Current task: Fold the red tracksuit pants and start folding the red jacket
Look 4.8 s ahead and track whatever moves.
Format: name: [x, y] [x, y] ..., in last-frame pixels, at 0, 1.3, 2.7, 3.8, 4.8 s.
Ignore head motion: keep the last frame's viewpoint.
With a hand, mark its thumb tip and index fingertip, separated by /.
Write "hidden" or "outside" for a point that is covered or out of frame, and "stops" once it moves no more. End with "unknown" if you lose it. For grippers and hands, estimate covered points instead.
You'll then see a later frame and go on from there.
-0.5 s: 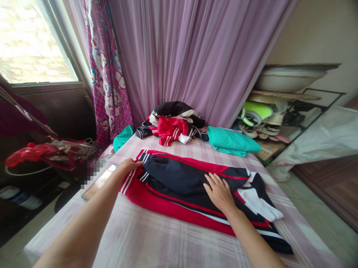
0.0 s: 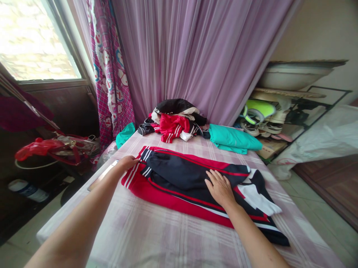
red and navy tracksuit garment with white trim: [190, 186] [195, 183] [199, 187] [196, 181] [192, 182]
right hand: [208, 180]/[206, 172] [259, 185]/[261, 188] [265, 184]/[265, 189] [235, 167]/[244, 158] [205, 181]/[204, 172]

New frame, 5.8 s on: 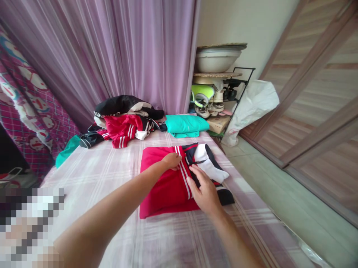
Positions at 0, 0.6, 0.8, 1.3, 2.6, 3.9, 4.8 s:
red and navy tracksuit garment with white trim: [173, 181] [170, 179] [154, 188] [148, 196] [144, 215] [155, 190] [160, 192]
left hand: [186, 159]/[184, 157] [145, 159]/[142, 159] [118, 183]/[112, 188] [119, 184]/[120, 180] [89, 219]/[94, 214] [128, 191]/[121, 178] [145, 174]/[141, 166]
right hand: [187, 179]/[187, 168] [195, 193]/[182, 179] [181, 173]/[172, 167] [177, 190]/[179, 177] [195, 212]/[185, 205] [155, 184]/[157, 172] [175, 177]/[177, 167]

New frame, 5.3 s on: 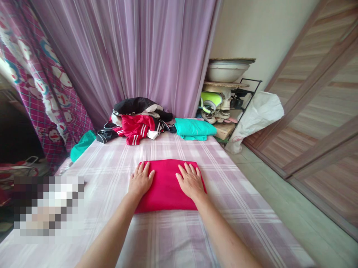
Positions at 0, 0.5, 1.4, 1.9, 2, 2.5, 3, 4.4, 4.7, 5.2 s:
red and navy tracksuit garment with white trim: [168, 186] [169, 184] [166, 184] [174, 142] [179, 129] [193, 122] [194, 122] stops
left hand: [152, 172]/[149, 163] [143, 181]/[142, 172] [139, 186]/[138, 177] [159, 137]/[160, 130] [166, 124]/[167, 117] [170, 142]/[169, 136] [157, 148]/[158, 145] [158, 150]/[160, 146] [158, 159]/[160, 156] [135, 182]/[136, 173]
right hand: [176, 174]/[179, 166] [195, 189]/[194, 179] [197, 188]/[197, 189] [194, 136]/[194, 137] [199, 121]/[200, 122] [192, 132]/[193, 126] [190, 126]/[187, 125] [188, 155]/[189, 151] [186, 165]/[187, 159] [192, 171]/[194, 164]

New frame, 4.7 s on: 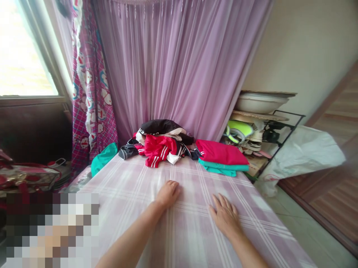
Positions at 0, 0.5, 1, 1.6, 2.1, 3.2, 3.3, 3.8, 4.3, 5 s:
black and white jacket: [162, 128] [162, 128] [162, 128] [162, 128] [162, 128] [170, 134] [165, 139] [160, 172] [160, 175] [176, 185]
left hand: [179, 190]/[181, 187] [150, 217]/[152, 203] [151, 219]/[154, 204] [150, 209]/[153, 204] [157, 166]/[156, 164] [162, 147]/[163, 148] [161, 163]/[162, 164] [167, 223]/[165, 227] [127, 159]/[118, 152] [150, 184]/[146, 167]
right hand: [212, 206]/[212, 196] [220, 218]/[222, 207] [222, 220]/[222, 208] [208, 200]/[208, 193] [202, 193]/[198, 189] [205, 191]/[199, 187] [208, 191]/[202, 186] [211, 185]/[208, 184] [189, 185]/[193, 184] [229, 194]/[228, 196]

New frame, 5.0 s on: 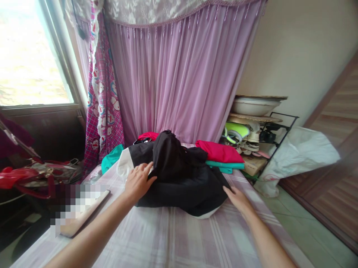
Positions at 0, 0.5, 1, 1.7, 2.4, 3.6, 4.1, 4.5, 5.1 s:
black and white jacket: [176, 177] [172, 176] [179, 176] [175, 153] [176, 136] [180, 138] stops
red zip jacket with navy sleeves: [164, 150] [164, 150] [164, 150] [164, 150] [167, 163] [191, 211] [174, 198] [190, 209] [184, 220]
right hand: [224, 186]/[224, 189] [202, 183]/[206, 181] [189, 174]/[196, 169] [183, 124]/[184, 120] [182, 139]/[181, 133] [208, 192]/[204, 185] [241, 156]/[236, 155] [248, 176]/[247, 170] [225, 207]/[217, 205]

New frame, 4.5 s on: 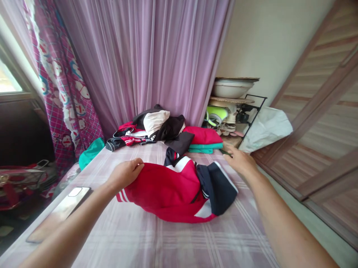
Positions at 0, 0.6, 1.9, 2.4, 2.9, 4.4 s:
black and white jacket: [162, 125] [162, 125] [161, 123] [156, 119] stops
red zip jacket with navy sleeves: [173, 190] [170, 199] [176, 186] [172, 197] [171, 174] [164, 169]
left hand: [142, 163]/[142, 167] [169, 151]/[167, 144] [149, 152]/[152, 150] [149, 187]/[149, 180] unknown
right hand: [224, 153]/[223, 148] [206, 182]/[199, 182] [207, 178]/[201, 176] [180, 159]/[180, 157] [218, 108]/[215, 109] [216, 182]/[227, 189]

